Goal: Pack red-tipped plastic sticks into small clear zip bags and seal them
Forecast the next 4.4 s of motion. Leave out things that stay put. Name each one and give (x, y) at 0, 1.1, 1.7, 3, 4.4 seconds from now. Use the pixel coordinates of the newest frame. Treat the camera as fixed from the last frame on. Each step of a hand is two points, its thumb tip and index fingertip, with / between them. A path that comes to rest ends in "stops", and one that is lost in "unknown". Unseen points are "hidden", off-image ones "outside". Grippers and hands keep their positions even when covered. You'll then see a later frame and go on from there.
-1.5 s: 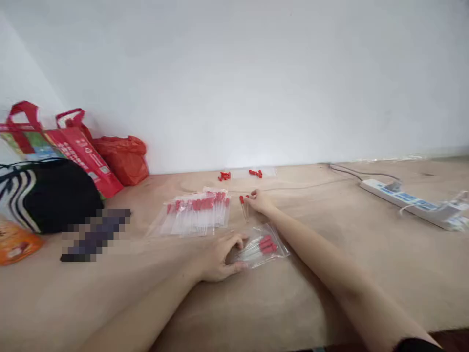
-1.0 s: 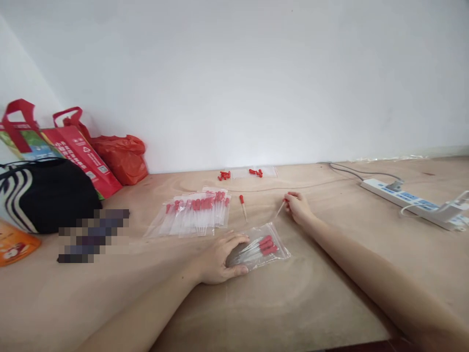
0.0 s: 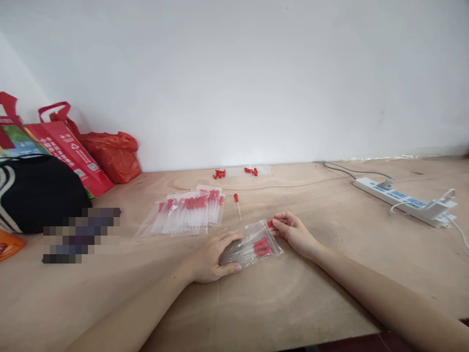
clear zip bag of red-tipped sticks: (253, 245) (252, 247) (251, 246) (252, 247) (252, 206)
red-tipped plastic stick: (238, 204) hidden (285, 212) hidden hidden
left hand: (240, 269)/(245, 239) (239, 270)/(247, 243) (239, 268)/(244, 237) (239, 267)/(245, 236) (248, 218)/(247, 223)

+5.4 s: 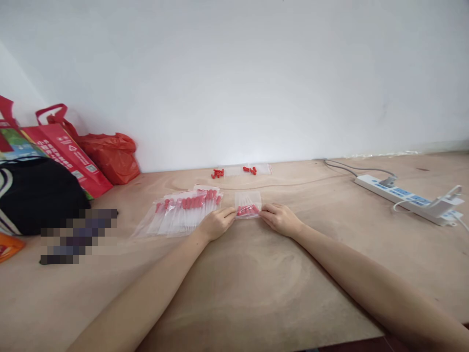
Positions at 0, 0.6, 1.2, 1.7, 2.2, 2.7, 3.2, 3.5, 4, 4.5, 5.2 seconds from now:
clear zip bag of red-tipped sticks: (248, 205) (248, 206) (247, 204) (247, 204) (247, 203) (247, 203) (248, 203) (249, 204) (258, 200) (247, 202) (253, 203)
left hand: (235, 219)/(238, 218) (233, 218)/(237, 218) (234, 217)/(237, 217) (234, 217)/(235, 217) (248, 218)/(251, 215) (250, 219)/(253, 217) (248, 218)/(251, 217) (245, 216)/(247, 215) (233, 210)/(235, 208) (248, 218)/(253, 216) (239, 212)/(238, 215)
right hand: (263, 215)/(259, 219) (265, 215)/(261, 219) (264, 214)/(261, 215) (263, 214)/(262, 215) (257, 217)/(260, 219) (256, 218)/(256, 218) (258, 218)/(258, 219) (261, 216)/(262, 218) (273, 208)/(271, 209) (257, 218)/(254, 217) (268, 211)/(267, 213)

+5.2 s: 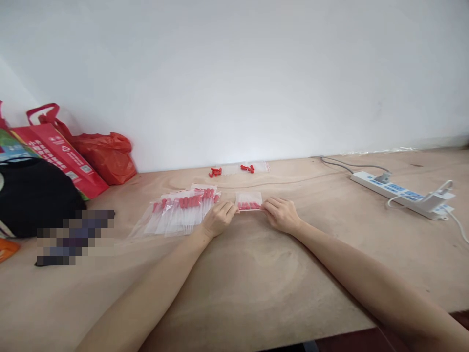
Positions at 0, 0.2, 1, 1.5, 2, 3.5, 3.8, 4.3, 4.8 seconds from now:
clear zip bag of red-tipped sticks: (250, 201) (249, 202) (287, 194) (285, 191) (291, 194) stops
clear zip bag of red-tipped sticks: hidden hidden (177, 210) (172, 213) (226, 185) (249, 202) (249, 202) (244, 205) (245, 204)
left hand: (236, 211)/(236, 213) (237, 213)/(237, 215) (191, 197)/(174, 190) (192, 200)/(188, 197) (228, 186)/(221, 178) (239, 211)/(242, 210) (239, 212)/(241, 214) (252, 218)/(255, 217) (250, 218)/(253, 217)
right hand: (265, 209)/(264, 211) (263, 211)/(262, 211) (292, 203)/(293, 204) (278, 207)/(279, 203) (262, 211)/(263, 193) (268, 210)/(262, 209) (267, 210)/(264, 213) (259, 217)/(258, 218) (261, 214)/(258, 215)

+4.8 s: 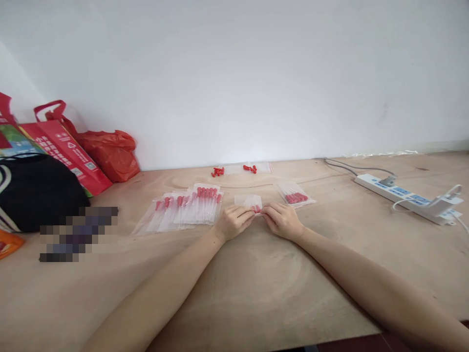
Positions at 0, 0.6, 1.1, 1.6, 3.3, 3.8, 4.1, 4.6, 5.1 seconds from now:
clear zip bag of red-tipped sticks: (248, 203) (248, 205) (249, 204) (256, 202) (293, 195) (298, 195) stops
clear zip bag of red-tipped sticks: hidden hidden hidden hidden (196, 206) (209, 197) (188, 199) (189, 186) (252, 205)
left hand: (253, 218)/(256, 217) (253, 218)/(257, 215) (253, 218)/(256, 216) (243, 211)/(244, 211) (208, 198)/(196, 193) (214, 189)/(205, 181) (198, 193)/(189, 183) (195, 187)/(185, 181) (254, 209)/(254, 205)
right hand: (264, 214)/(261, 215) (264, 216)/(257, 215) (263, 217)/(255, 217) (273, 211)/(266, 212) (301, 193)/(307, 187) (277, 202)/(275, 202) (278, 202)/(276, 203) (276, 204)/(274, 204) (263, 213)/(262, 195)

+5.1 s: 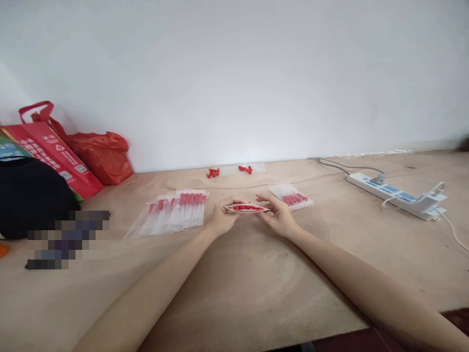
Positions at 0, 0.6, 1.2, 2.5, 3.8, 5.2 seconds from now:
clear zip bag of red-tipped sticks: (246, 206) (246, 208) (245, 206) (244, 204) (269, 195) (267, 198)
left hand: (248, 210)/(249, 206) (242, 221)/(248, 220) (234, 218)/(238, 220) (247, 219)/(248, 218) (211, 210)/(212, 210) unknown
right hand: (258, 214)/(256, 196) (259, 220)/(254, 218) (262, 215)/(261, 219) (253, 217)/(254, 219) (284, 200)/(282, 202) (271, 212)/(270, 209)

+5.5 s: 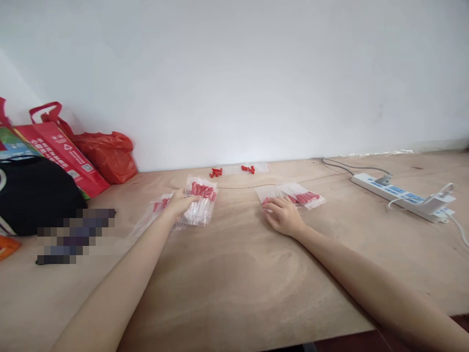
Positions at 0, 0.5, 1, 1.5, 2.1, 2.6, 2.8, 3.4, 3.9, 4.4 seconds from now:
clear zip bag of red-tipped sticks: (197, 200) (188, 190) (178, 179) (243, 210) (243, 206) (242, 206) (242, 205) (239, 205) (238, 205) (243, 204)
right hand: (265, 212)/(263, 210) (249, 214)/(245, 210) (252, 210)/(249, 206) (259, 215)/(249, 213) (261, 215)/(257, 217) (260, 215)/(259, 220) (259, 215)/(257, 219) (253, 218)/(250, 220) (251, 216)/(248, 218) (261, 213)/(257, 215)

